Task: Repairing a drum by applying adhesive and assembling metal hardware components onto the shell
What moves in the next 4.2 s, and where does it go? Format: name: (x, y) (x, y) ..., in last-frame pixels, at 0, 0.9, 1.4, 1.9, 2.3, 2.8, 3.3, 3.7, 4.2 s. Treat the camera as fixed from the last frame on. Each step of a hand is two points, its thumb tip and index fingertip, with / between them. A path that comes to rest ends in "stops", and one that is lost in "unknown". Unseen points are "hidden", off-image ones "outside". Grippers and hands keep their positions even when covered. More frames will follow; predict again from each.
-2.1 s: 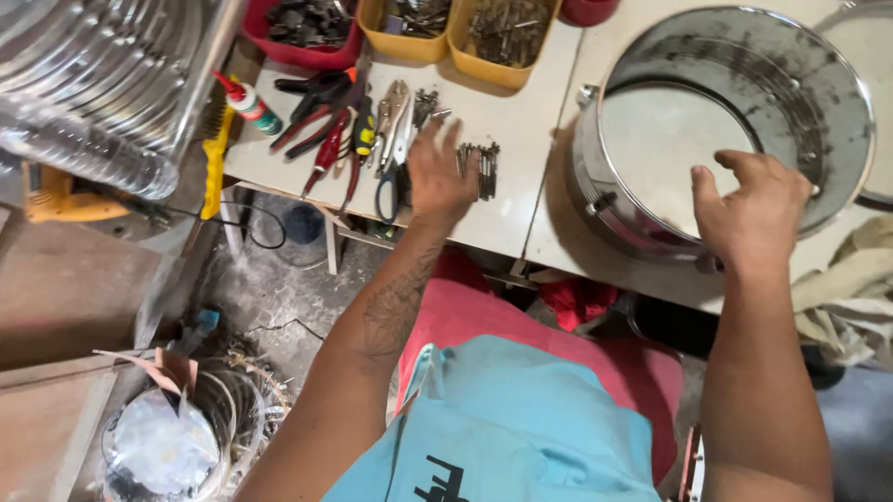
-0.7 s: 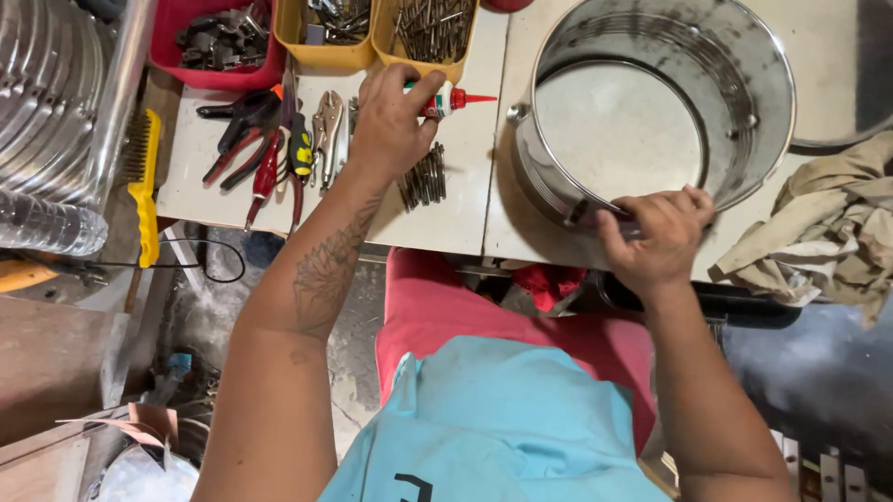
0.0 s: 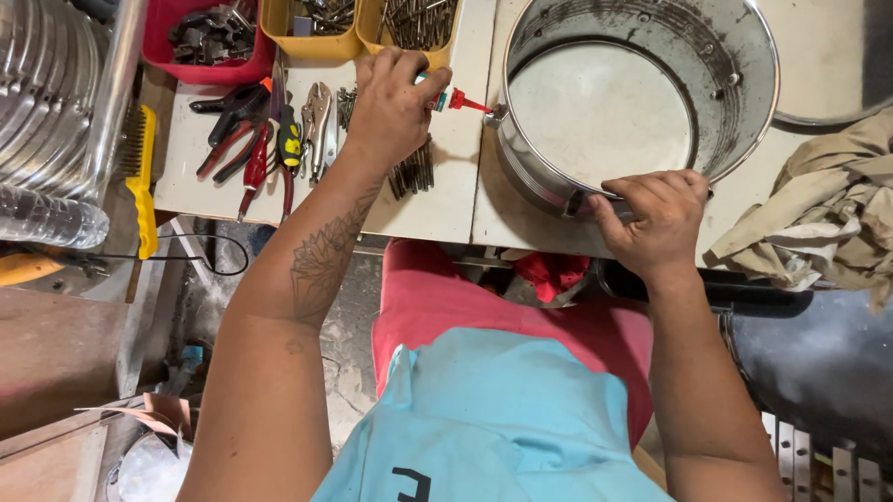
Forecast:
adhesive bottle with red nozzle: (438, 98) (448, 90) (440, 90) (399, 108) (428, 102) (438, 114) (446, 109) (447, 107) (392, 112)
left hand: (412, 100)/(443, 71) (418, 98)/(454, 66) (416, 91)/(446, 66) (396, 127)/(396, 80) (415, 121)/(430, 75) (416, 126)/(445, 89) (415, 112)/(453, 87) (418, 113)/(453, 84) (384, 131)/(389, 84)
right hand: (593, 192)/(606, 189) (593, 191)/(607, 190) (589, 199)/(603, 174) (738, 173)/(716, 166) (574, 218)/(597, 201) (606, 206)/(621, 209) (605, 205)/(621, 210) (601, 209)/(605, 189) (760, 162)/(742, 135)

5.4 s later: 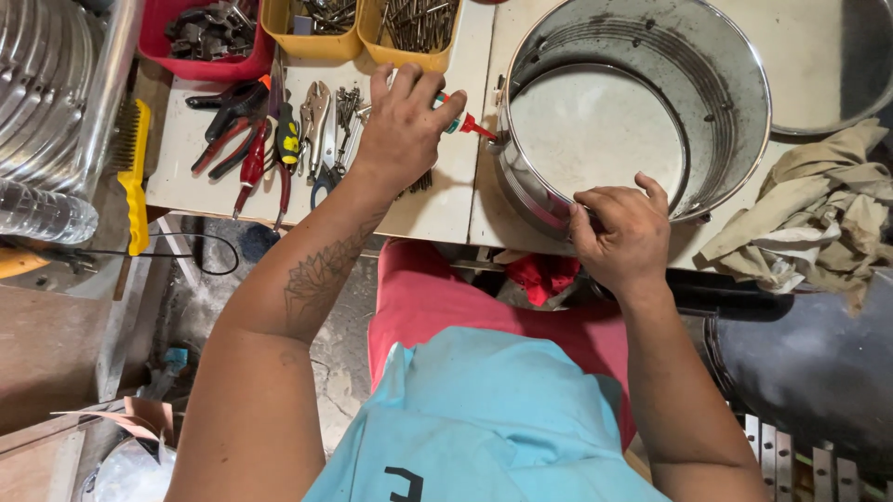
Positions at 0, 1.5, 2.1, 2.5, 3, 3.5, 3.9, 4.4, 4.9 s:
chrome drum shell: (633, 112) (613, 93) (614, 95) (613, 94) (608, 99) (608, 97) (606, 100) (607, 97) (610, 90)
adhesive bottle with red nozzle: (452, 117) (434, 134) (442, 127) (437, 123) (412, 135) (427, 145) (434, 134) (437, 128) (326, 143)
left hand: (422, 118)/(457, 94) (421, 152)/(435, 110) (407, 136)/(444, 103) (412, 132)/(438, 102) (401, 154)/(407, 110) (410, 156)/(428, 126) (402, 140)/(438, 112) (408, 139)/(443, 115) (343, 160)/(307, 123)
right hand: (577, 203)/(576, 204) (599, 178)/(608, 165) (573, 190)/(582, 178) (573, 193)/(580, 184) (683, 140)/(671, 152) (575, 187)/(580, 184) (571, 194)/(572, 194) (563, 197)/(569, 193) (721, 143)/(690, 158)

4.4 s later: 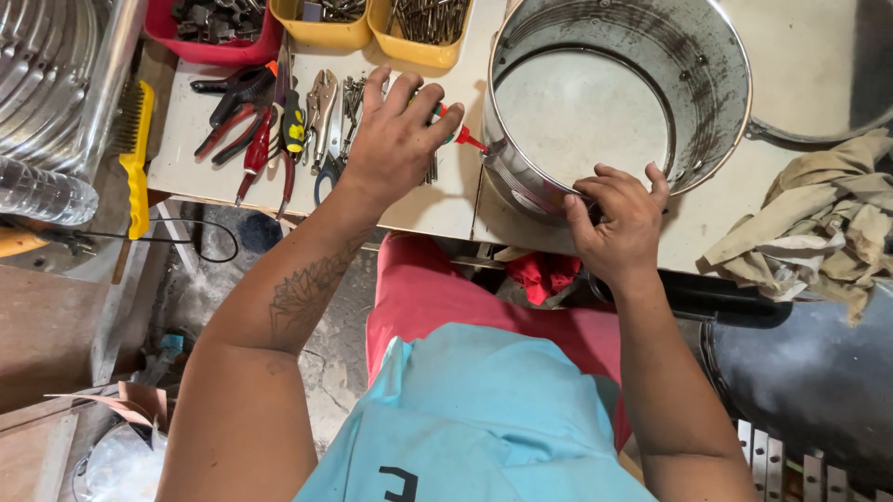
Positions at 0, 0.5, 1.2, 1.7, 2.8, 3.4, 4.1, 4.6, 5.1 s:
adhesive bottle with red nozzle: (445, 121) (331, 132) (129, 131) (164, 108) stops
left hand: (416, 131)/(452, 108) (349, 151)/(314, 111) (162, 132)/(131, 126) (160, 120)/(92, 101) (386, 112)/(383, 110) (479, 60)/(478, 55) (481, 54)/(481, 47) (494, 64)/(490, 57) (481, 54)/(500, 41)
right hand: (570, 196)/(575, 192) (732, 147)/(700, 161) (629, 145)/(634, 147) (621, 142)/(625, 143) (612, 127)/(628, 125) (617, 115)/(628, 122) stops

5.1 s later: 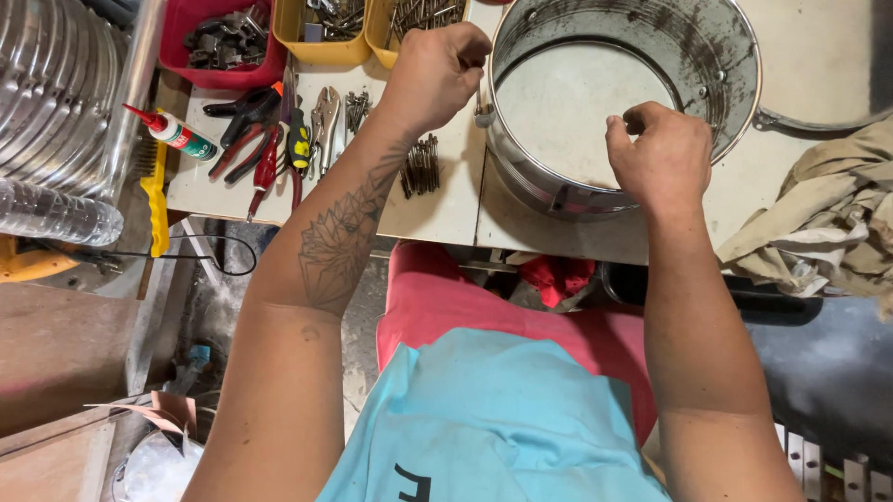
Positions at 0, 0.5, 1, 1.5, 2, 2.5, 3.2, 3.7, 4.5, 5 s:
chrome drum shell: (624, 93) (624, 92) (623, 91) (623, 91) (622, 91) (622, 92) (614, 78) (597, 86) stops
metal tension rod: (480, 92) (484, 91) (483, 89) (485, 88) (484, 89) (485, 88) (576, 132) (654, 170) (682, 174) (681, 169)
left hand: (473, 67)/(491, 53) (495, 76)/(500, 54) (493, 86)/(494, 57) (473, 88)/(478, 54) (488, 68)/(477, 75) (494, 73)/(464, 72) (455, 56)/(453, 29) (541, 87)/(537, 72) (584, 117)/(576, 98) (584, 122)/(571, 99)
right hand: (616, 119)/(628, 122) (615, 117)/(629, 121) (615, 119)/(626, 124) (614, 119)/(627, 124) (615, 119)/(626, 124) (615, 117)/(627, 121) (587, 170)/(600, 177) (670, 171)/(658, 151) (674, 163)/(703, 159) (687, 167)/(688, 154)

